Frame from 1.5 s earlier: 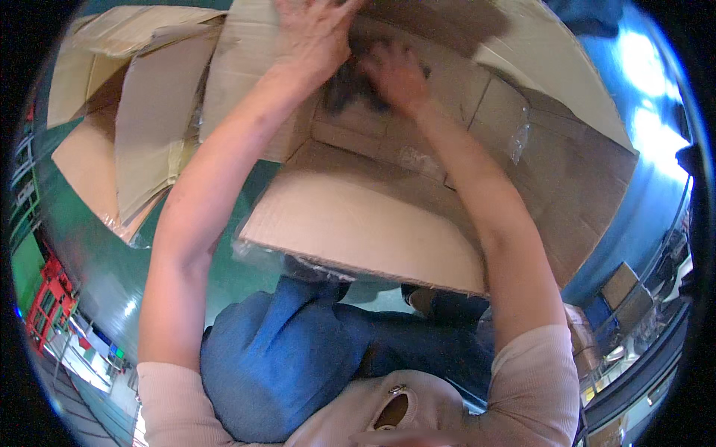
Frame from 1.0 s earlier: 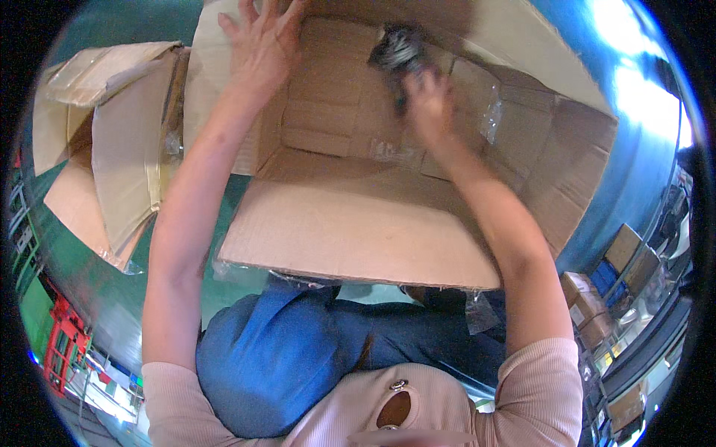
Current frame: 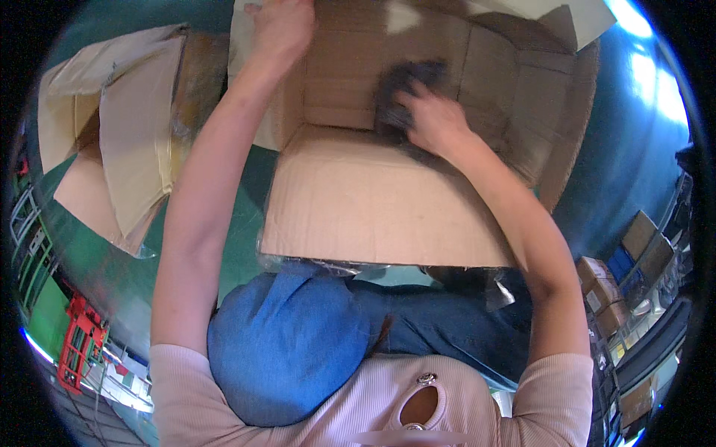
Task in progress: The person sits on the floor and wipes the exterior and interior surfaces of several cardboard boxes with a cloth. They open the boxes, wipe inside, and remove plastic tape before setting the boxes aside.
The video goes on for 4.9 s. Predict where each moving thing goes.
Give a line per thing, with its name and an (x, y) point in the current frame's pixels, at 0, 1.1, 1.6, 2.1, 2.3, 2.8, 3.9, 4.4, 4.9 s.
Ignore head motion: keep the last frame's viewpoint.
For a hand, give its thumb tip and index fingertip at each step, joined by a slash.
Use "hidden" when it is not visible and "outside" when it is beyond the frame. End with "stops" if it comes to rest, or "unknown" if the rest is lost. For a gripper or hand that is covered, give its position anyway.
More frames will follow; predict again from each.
large printed cardboard box: (408, 117) (409, 131) (418, 132) (412, 109) (411, 88) (453, 121) (475, 124) (523, 132) (499, 133)
gray checked cloth: (403, 95) (408, 98) (318, 79) (343, 106) (368, 121) (518, 159) (615, 188) (613, 193) (609, 193)
short clear tape strip: hidden hidden hidden hidden hidden hidden hidden (506, 134) (558, 114)
left hand: outside outside outside outside outside outside (471, 70)/(485, 67) (515, 118)/(522, 122) (530, 104)/(526, 98)
right hand: (415, 126)/(396, 97) (381, 63)/(380, 60) (298, 38)/(298, 34) (347, 133)/(343, 100) (378, 138)/(369, 106) (534, 147)/(563, 105) (614, 192)/(615, 167) (609, 199)/(614, 176) (611, 195)/(614, 169)

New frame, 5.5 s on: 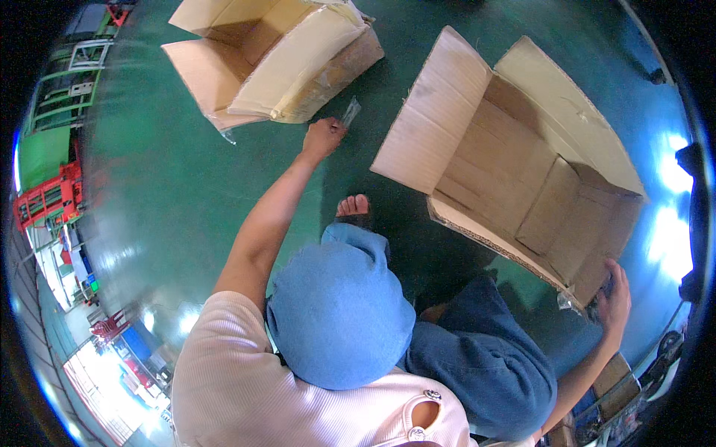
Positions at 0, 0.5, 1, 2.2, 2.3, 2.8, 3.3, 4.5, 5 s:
large printed cardboard box: (520, 173) (523, 185) (496, 180) (514, 182) (513, 186) (511, 175) (520, 180) (519, 155) (517, 158)
gray checked cloth: (600, 299) (603, 298) (571, 119) (492, 175) (490, 175) (523, 177) (527, 194) (529, 196) (524, 208)
short clear tape strip: (350, 112) hidden hidden (501, 56) (495, 56) (360, 126) (359, 116) stops
crinkled clear tape piece: hidden hidden hidden hidden hidden hidden hidden (531, 113) (489, 94)
left hand: (346, 130)/(339, 126) (533, 122)/(569, 119) (513, 105)/(530, 100) (488, 57)/(506, 48) (486, 59)/(499, 53) (367, 117)/(378, 90) (493, 74)/(491, 58) (524, 64)/(522, 68) (468, 37)/(464, 38)
right hand: (607, 293)/(610, 262) (610, 299)/(611, 265) (593, 160)/(585, 123) (503, 141)/(502, 142) (502, 145)/(502, 146) (526, 166)/(528, 151) (532, 197)/(536, 172) (524, 200)/(530, 160) (522, 211)/(532, 175)

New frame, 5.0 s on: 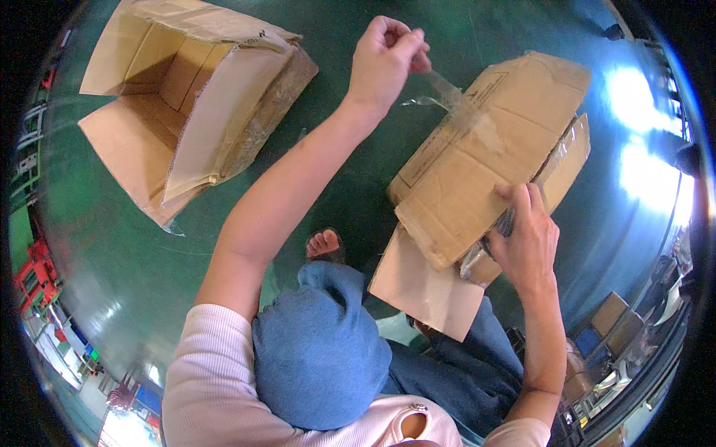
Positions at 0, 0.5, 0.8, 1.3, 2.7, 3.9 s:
large printed cardboard box: (487, 173) (483, 177) (482, 174) (476, 176) (463, 178) (465, 173)
gray checked cloth: (500, 227) (492, 224) (491, 231) (496, 239) (468, 207) (464, 200)
crinkled clear tape piece: (442, 93) (308, 151) stops
crinkled clear tape piece: hidden (462, 123) (456, 121) (438, 130) (467, 111) (414, 104)
left hand: (416, 39)/(410, 40) (452, 125)/(449, 110) (440, 118)/(437, 109) (421, 128)/(415, 125) (448, 94)/(452, 93) (382, 78)/(381, 72)
right hand: (498, 227)/(505, 192) (496, 224)/(501, 188) (495, 231)/(500, 196) (503, 245)/(494, 207) (476, 161)/(454, 123) (474, 176)/(460, 149)

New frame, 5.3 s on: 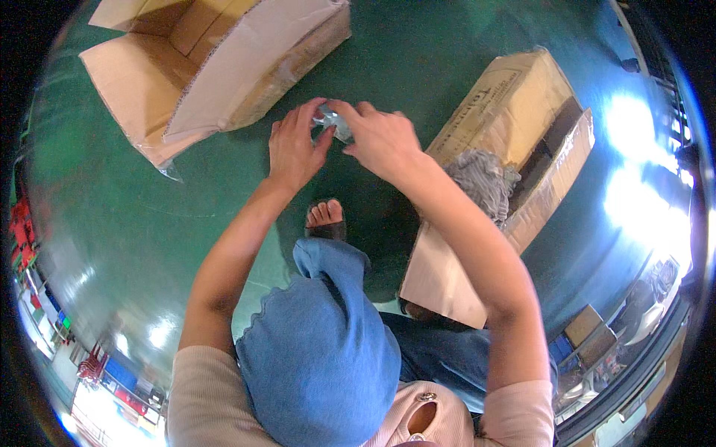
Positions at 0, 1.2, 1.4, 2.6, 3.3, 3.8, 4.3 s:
large printed cardboard box: (509, 173) (504, 177) (501, 175) (512, 171) (509, 178) (493, 177) (498, 170)
crinkled clear tape piece: (332, 121) (369, 110) (369, 110) (369, 110) (369, 110) (369, 110) hidden
small clear tape scrap: hidden (482, 114) (472, 110) (316, 116) (345, 112) (345, 112) hidden
left hand: (327, 129)/(318, 102) (492, 114)/(479, 102) (473, 99)/(467, 100) (310, 112)/(307, 96) (319, 114)/(321, 107) (331, 113)/(337, 101) (567, 138)/(544, 129)
right hand: (347, 150)/(348, 114) (480, 130)/(516, 94) (470, 136)/(510, 99) (315, 123)/(324, 101) (577, 136)/(581, 130) (589, 156)/(583, 149) (589, 171)/(585, 166)

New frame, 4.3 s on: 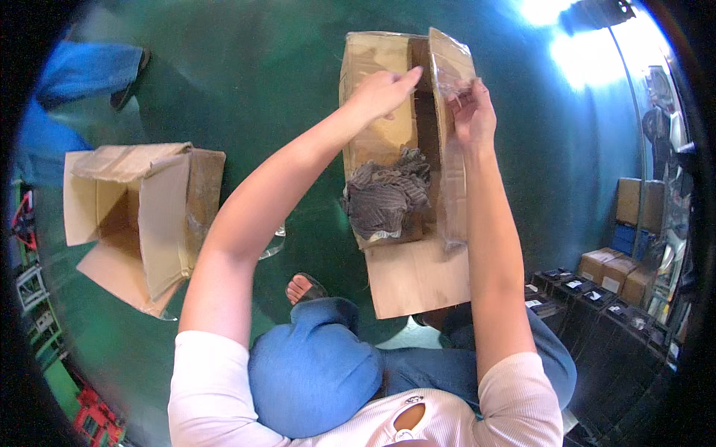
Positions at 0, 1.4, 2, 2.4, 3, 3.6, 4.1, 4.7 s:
large printed cardboard box: (408, 156) (434, 175) (423, 180) (423, 178) (423, 162) (390, 152) (403, 154) (398, 148)
long clear tape strip: (453, 80) (497, 162) (507, 200) (509, 206) (498, 162) (508, 169) (557, 195) (584, 202)
left hand: (417, 82)/(403, 92) (487, 146)/(473, 145) (451, 120)/(442, 131) (454, 117)/(443, 124) (450, 129)/(439, 119) (375, 119)/(372, 107) (418, 86)/(407, 79) (412, 78)/(403, 70)
right hand: (476, 82)/(469, 81) (508, 176)/(512, 172) (533, 222)/(537, 221) (543, 229)/(540, 222) (503, 169)/(504, 174) (528, 173)/(522, 185) (598, 165)/(588, 160) (601, 217)/(601, 218)

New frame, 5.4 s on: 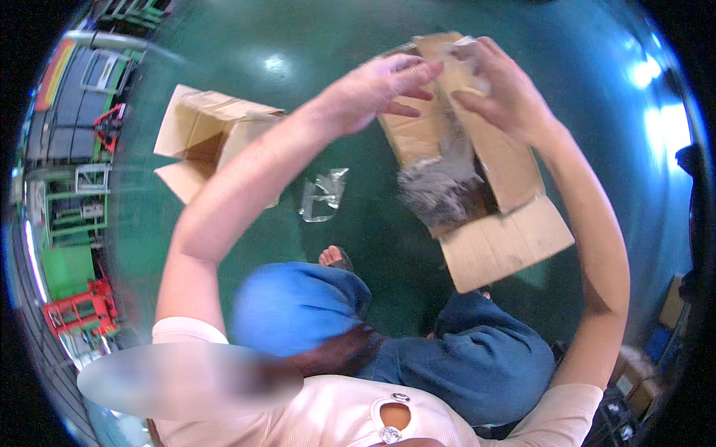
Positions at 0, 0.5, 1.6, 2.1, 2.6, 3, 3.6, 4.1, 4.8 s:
long clear tape strip: (461, 73) (310, 154) (323, 181) (306, 149) (307, 187) (318, 185) (316, 184) (313, 189) (328, 161)
left hand: (433, 73)/(435, 72) (302, 128)/(318, 121) (290, 180)/(319, 165) (280, 189)/(292, 193) (300, 191)/(300, 185) (298, 202)/(300, 200) (278, 200)/(292, 193) (285, 217)/(286, 210) (311, 187)/(311, 174)
right hand: (457, 97)/(458, 56) (305, 110)/(320, 110) (314, 174)/(319, 171) (314, 159)/(321, 152) (312, 183)/(324, 174) (358, 87)/(361, 94) (330, 167)/(337, 165) (328, 193)/(333, 168) (343, 144)/(339, 128)

